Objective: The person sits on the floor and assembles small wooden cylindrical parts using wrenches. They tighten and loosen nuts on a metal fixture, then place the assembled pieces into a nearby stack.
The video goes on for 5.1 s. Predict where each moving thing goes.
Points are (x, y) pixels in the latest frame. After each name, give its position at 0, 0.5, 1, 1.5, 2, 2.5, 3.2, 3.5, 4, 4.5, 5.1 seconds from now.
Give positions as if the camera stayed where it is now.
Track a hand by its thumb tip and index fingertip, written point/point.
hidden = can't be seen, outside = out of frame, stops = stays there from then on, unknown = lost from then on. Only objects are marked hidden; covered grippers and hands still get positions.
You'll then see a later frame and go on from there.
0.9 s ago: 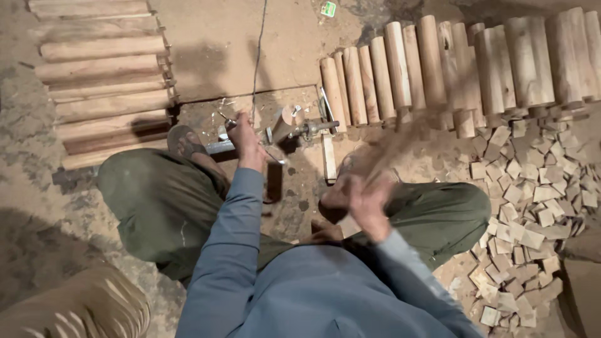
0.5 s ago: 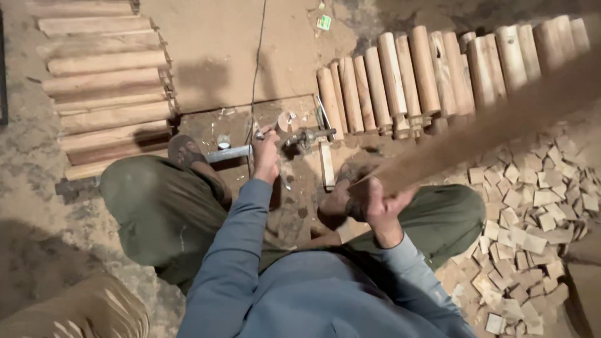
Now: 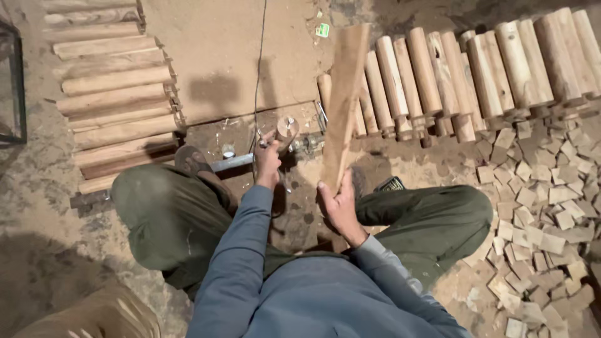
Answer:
flat wooden plank: (344, 108) (336, 129) (335, 139) (309, 202) (313, 210) stops
long steel ring wrench: (275, 167) (276, 170) (275, 169) (294, 177) (310, 162) (332, 152) (329, 143) (332, 137) (317, 157) (311, 154) (305, 151)
steel wrench: (267, 150) (266, 154) (269, 154) (284, 158) (285, 157) (288, 157) (288, 158) (291, 161) (292, 159) (289, 158) (291, 154)
left hand: (278, 141)/(276, 132) (278, 146)/(277, 135) (279, 141)/(278, 136) (290, 144)/(295, 149) (269, 142)/(292, 146) (292, 155)/(288, 146) (292, 150)/(287, 137) (295, 151)/(288, 139) (290, 146)/(290, 138) (295, 140)/(299, 135) (300, 134)/(295, 131)
right hand: (323, 184)/(332, 173) (318, 192)/(324, 187) (314, 194)/(322, 184) (315, 194)/(319, 190) (318, 169)/(317, 173) (327, 131)/(322, 139) (313, 138)/(304, 128) (296, 135)/(292, 134) (297, 136)/(291, 128) (323, 166)/(318, 161) (314, 161)/(315, 161)

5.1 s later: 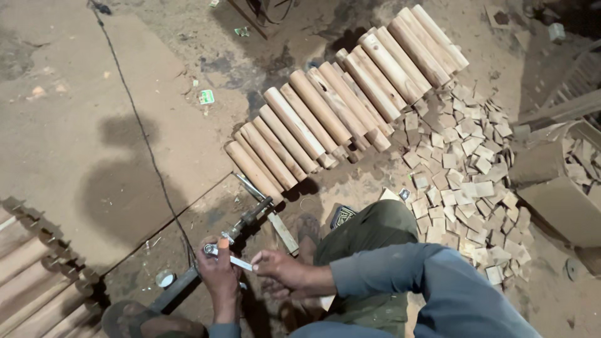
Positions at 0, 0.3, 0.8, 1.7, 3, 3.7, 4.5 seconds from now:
long steel ring wrench: (239, 262) (240, 271) (235, 255) hidden (252, 261) (254, 253) (260, 230)
steel wrench: (225, 268) (228, 268) (230, 258) hidden (251, 264) (253, 256) (261, 233)
left hand: (225, 241)/(217, 239) (221, 242)/(217, 241) (240, 250)/(221, 234) (229, 258)/(205, 255) (225, 251)/(214, 242) (238, 248)/(214, 243) (235, 248)/(208, 243)
right hand: (255, 269)/(255, 266) (251, 279)/(253, 277) (252, 269)/(251, 260) (110, 233)/(115, 227) (264, 321)/(261, 322) (283, 258)/(270, 239) (279, 211)/(267, 198)

